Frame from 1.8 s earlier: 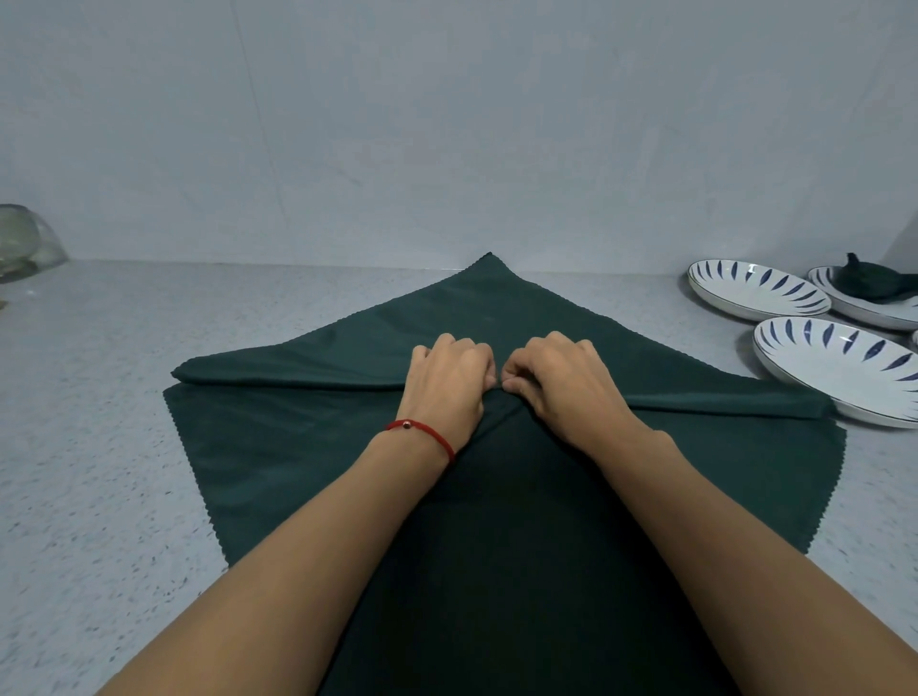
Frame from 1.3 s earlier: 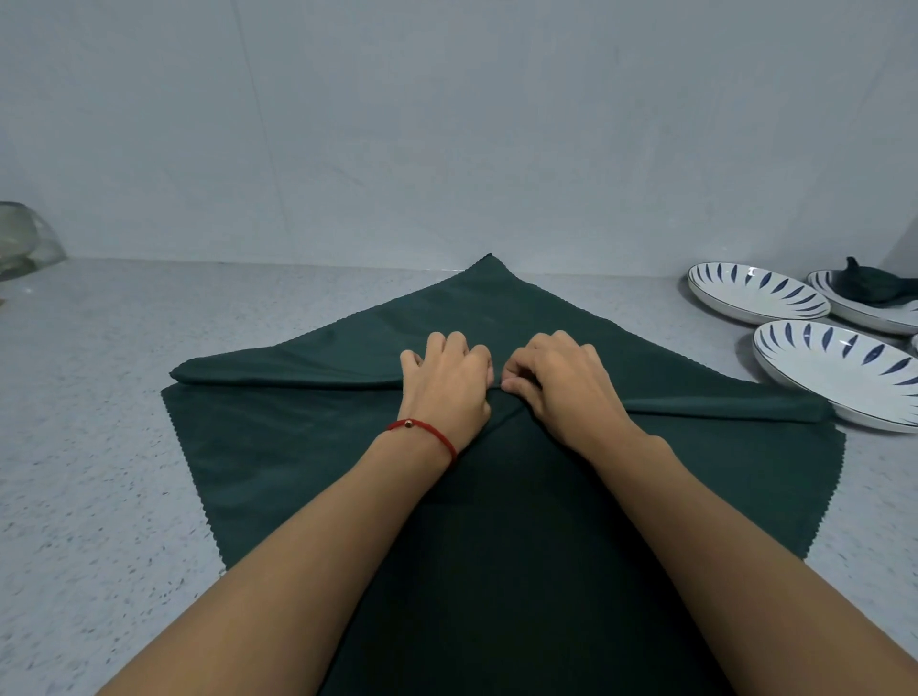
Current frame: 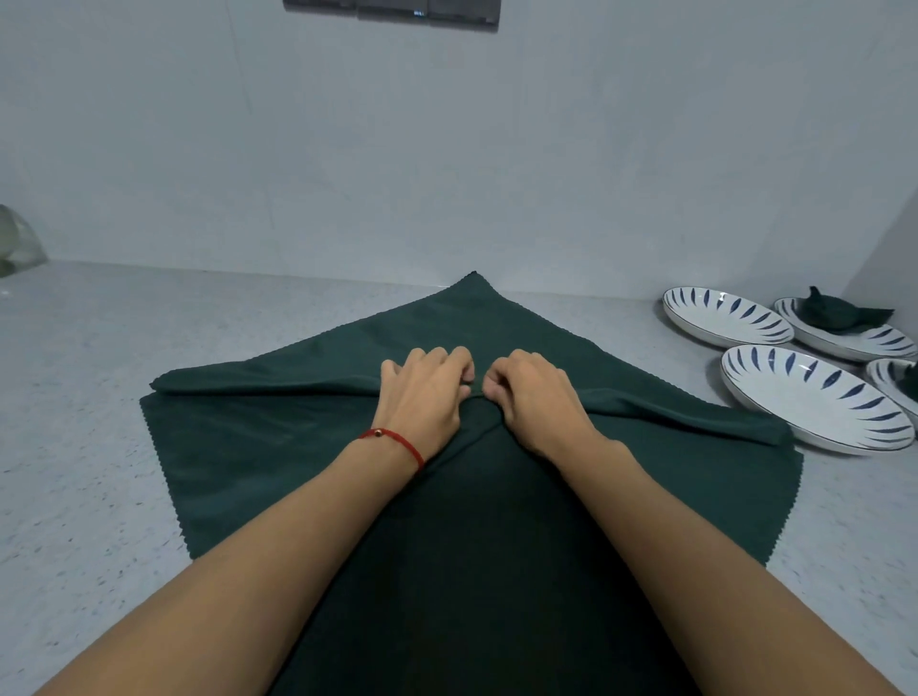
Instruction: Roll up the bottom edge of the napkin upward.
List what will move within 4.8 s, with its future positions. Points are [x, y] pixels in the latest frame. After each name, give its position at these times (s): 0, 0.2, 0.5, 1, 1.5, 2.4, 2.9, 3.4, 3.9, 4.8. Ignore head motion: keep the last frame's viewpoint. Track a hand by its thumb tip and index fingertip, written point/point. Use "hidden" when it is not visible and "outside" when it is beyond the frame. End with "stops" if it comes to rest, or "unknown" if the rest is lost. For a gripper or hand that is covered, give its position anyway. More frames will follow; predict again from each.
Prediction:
dark green cloth napkin: [479, 377] [477, 375] [475, 373] [471, 370] [472, 371] [473, 366] [473, 364] [472, 363] [471, 360] [463, 453]
left hand: [462, 380]/[466, 378] [457, 380]/[462, 388] [460, 369]/[463, 376] [451, 373]/[458, 383] [463, 371]/[457, 378] [455, 369]/[454, 378] [455, 361]/[456, 366] [447, 352]/[450, 359] [435, 355]/[435, 359] [335, 472]/[336, 475]
right hand: [498, 385]/[494, 398] [498, 383]/[493, 395] [484, 382]/[487, 391] [481, 377]/[483, 384] [484, 372]/[487, 374] [492, 366]/[494, 379] [498, 362]/[498, 377] [502, 358]/[502, 374] [508, 357]/[507, 369] [588, 481]/[593, 483]

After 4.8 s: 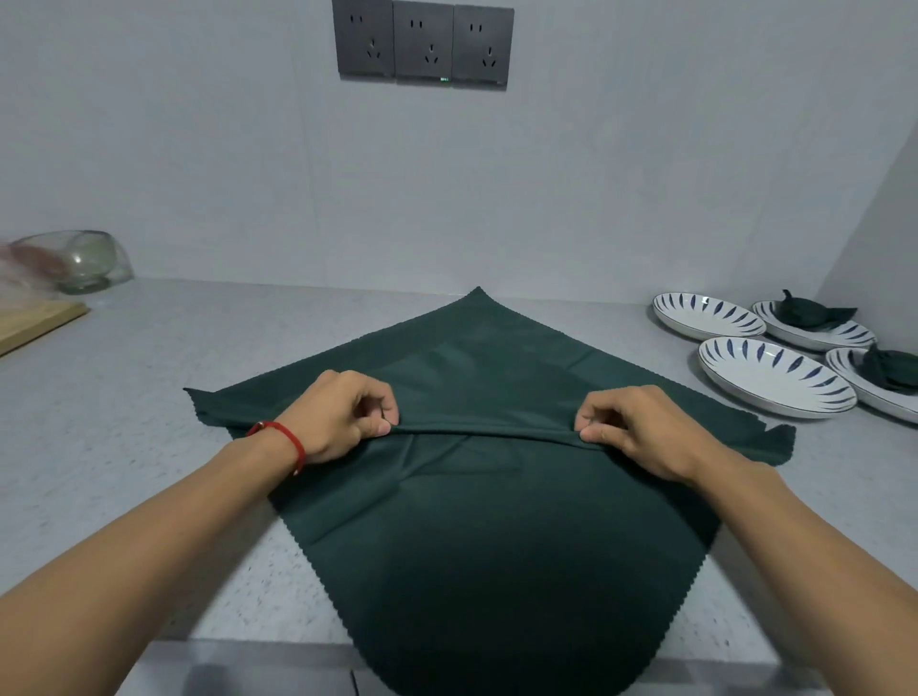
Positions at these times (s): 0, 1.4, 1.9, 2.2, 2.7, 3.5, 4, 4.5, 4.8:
dark green cloth napkin: [485, 412] [479, 404] [479, 400] [478, 397] [478, 395] [482, 388] [482, 382] stops
left hand: [386, 428]/[389, 427] [394, 411]/[389, 417] [398, 394]/[394, 403] [389, 388]/[392, 401] [394, 385]/[398, 394] [398, 379]/[406, 376] [400, 373]/[403, 373] [407, 363]/[406, 365] [409, 377]/[405, 376]
right hand: [583, 434]/[587, 434] [569, 428]/[570, 433] [569, 416]/[569, 425] [566, 402]/[570, 415] [561, 398]/[565, 409] [555, 393]/[558, 395] [558, 385]/[558, 390] [554, 377]/[555, 381] [552, 387]/[551, 394]

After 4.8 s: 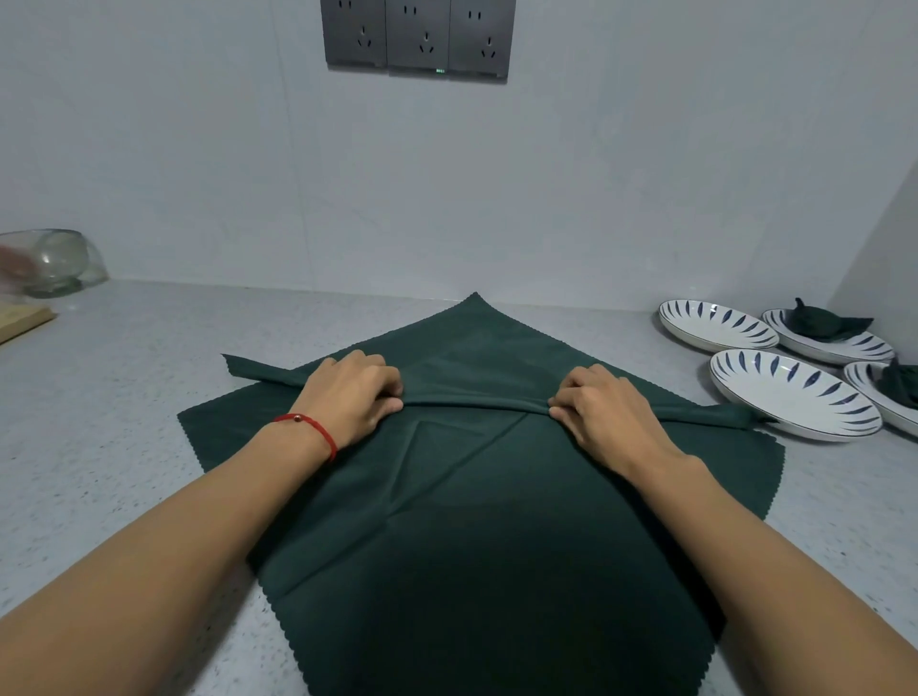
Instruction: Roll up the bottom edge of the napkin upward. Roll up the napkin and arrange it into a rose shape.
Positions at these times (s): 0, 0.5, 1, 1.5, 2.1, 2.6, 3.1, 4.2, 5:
dark green cloth napkin: [475, 395] [477, 391] [475, 384] [474, 376] [487, 419] [526, 453] [522, 511] [508, 495] [513, 483]
left hand: [399, 393]/[395, 392] [403, 390]/[400, 388] [398, 377]/[398, 382] [397, 371]/[399, 371] [450, 468]/[448, 460] [514, 462]/[506, 445] [463, 652]/[505, 621] [462, 672]/[470, 656] [479, 636]/[491, 641]
right hand: [554, 405]/[553, 412] [552, 401]/[553, 406] [549, 394]/[549, 397] [552, 388]/[549, 391] [548, 364]/[523, 359] [593, 467]/[568, 459] outside [467, 671]/[458, 650] [481, 617]/[494, 641]

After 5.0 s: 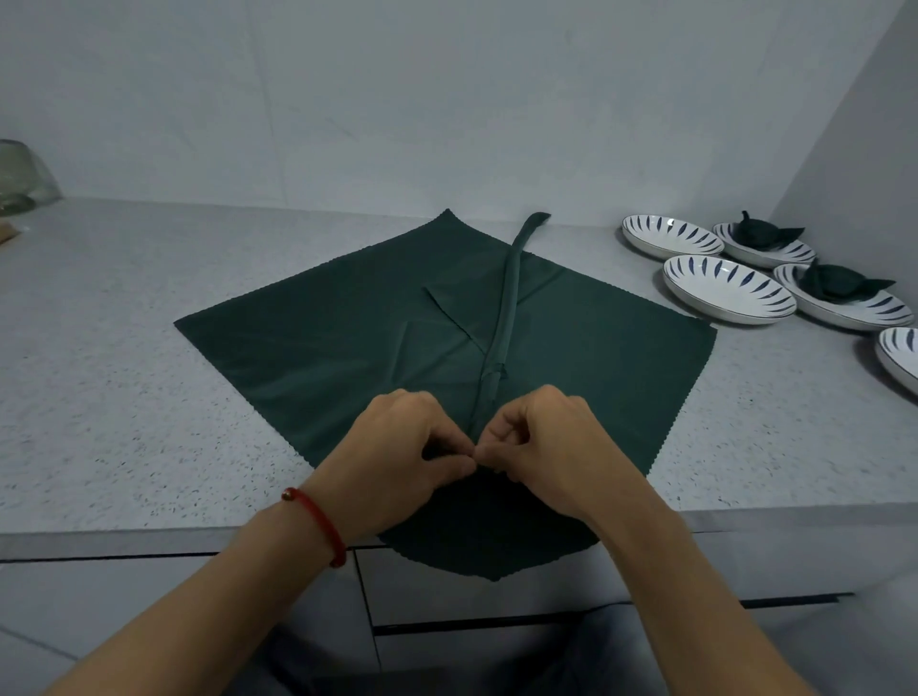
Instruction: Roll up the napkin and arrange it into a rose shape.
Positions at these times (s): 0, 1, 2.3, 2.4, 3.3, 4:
dark green cloth napkin: [498, 344] [500, 334] [502, 322] [502, 322] [501, 313] [502, 307]
left hand: [474, 457]/[483, 459] [466, 436]/[463, 440] [472, 411]/[474, 406] [472, 408]/[480, 401] [474, 392]/[475, 388] [468, 371]/[476, 378]
right hand: [474, 448]/[486, 461] [473, 443]/[480, 433] [476, 417]/[482, 403] [478, 409]/[485, 405] [477, 399]/[481, 372] [483, 381]/[491, 365]

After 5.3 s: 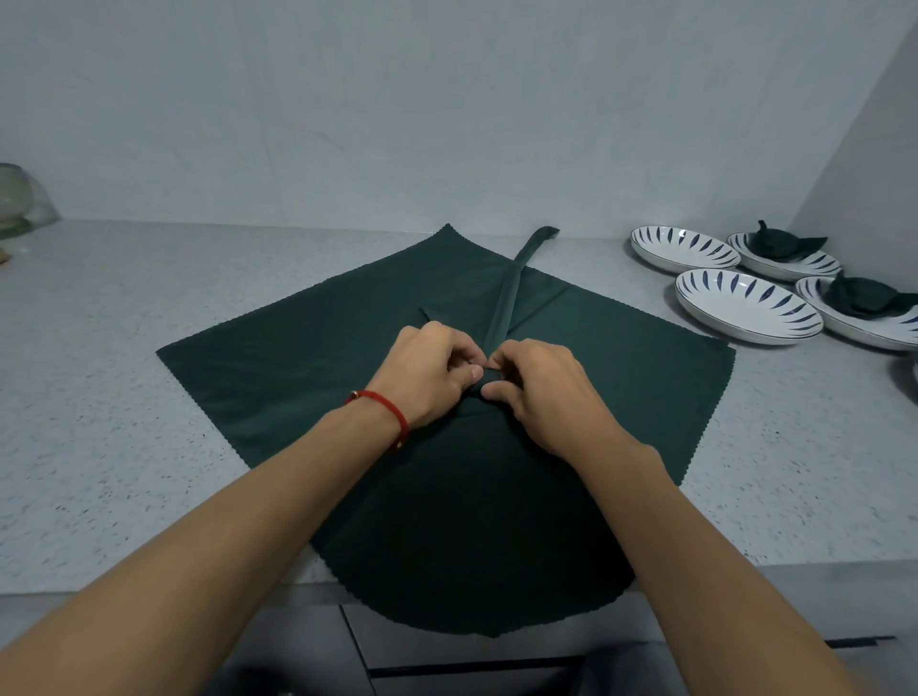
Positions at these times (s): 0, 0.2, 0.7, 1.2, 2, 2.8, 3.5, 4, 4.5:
dark green cloth napkin: [501, 323] [500, 320] [503, 313] [507, 309] [505, 308] [505, 301] [511, 275] [511, 285] [516, 270]
left hand: [476, 366]/[485, 364] [475, 368]/[479, 362] [481, 356]/[488, 347] [491, 336]/[494, 333] [494, 332]/[498, 312] [505, 329]/[503, 292] [512, 290]/[512, 274] [510, 306]/[512, 272] [515, 291]/[515, 268]
right hand: [482, 384]/[494, 372] [483, 372]/[494, 364] [487, 360]/[495, 361] [491, 350]/[504, 343] [503, 322]/[512, 337] [505, 305]/[512, 312] [505, 300]/[513, 281] [511, 271]/[520, 295] [553, 270]/[546, 278]

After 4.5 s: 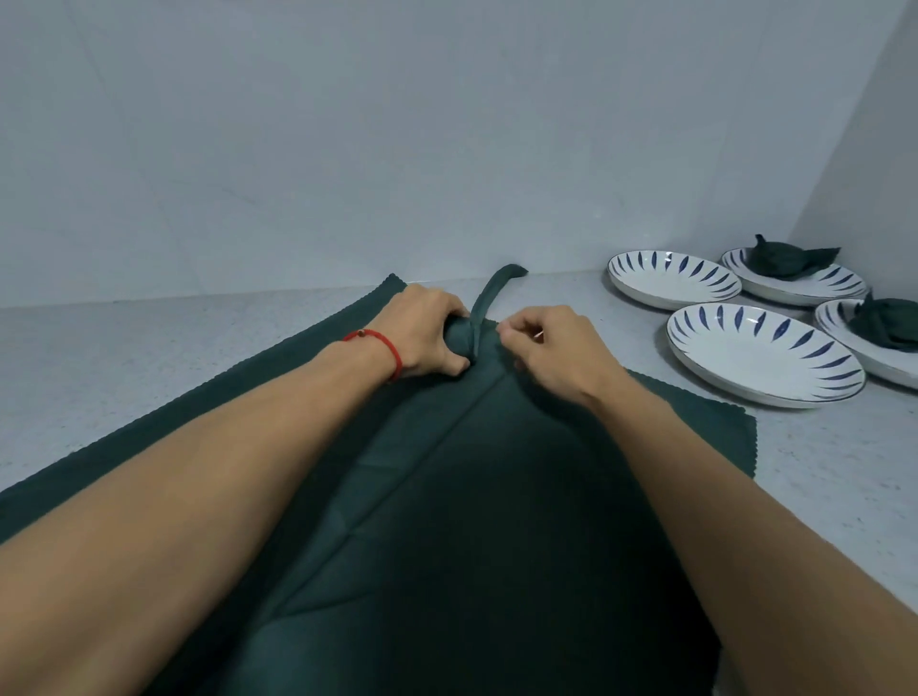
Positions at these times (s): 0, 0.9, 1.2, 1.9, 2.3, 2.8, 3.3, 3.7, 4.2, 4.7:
dark green cloth napkin: [465, 334] [346, 472] [367, 475] [399, 426] [402, 432] [386, 439] [407, 434] [419, 440] [424, 446] [424, 446]
left hand: [465, 362]/[465, 330] [335, 432]/[419, 444] [345, 455]/[436, 441] [360, 409]/[414, 401] [445, 432]/[428, 415] [407, 462]/[401, 386] [438, 447]/[417, 393] [452, 449]/[437, 407] [458, 439]/[441, 420] [460, 455]/[438, 418]
right hand: [509, 333]/[503, 342] [366, 446]/[351, 401] [364, 436]/[352, 406] [352, 471]/[373, 387] [377, 446]/[451, 407] [381, 494]/[389, 402] [394, 498]/[402, 393] [405, 484]/[445, 418] [409, 486]/[453, 431] [412, 479]/[446, 423]

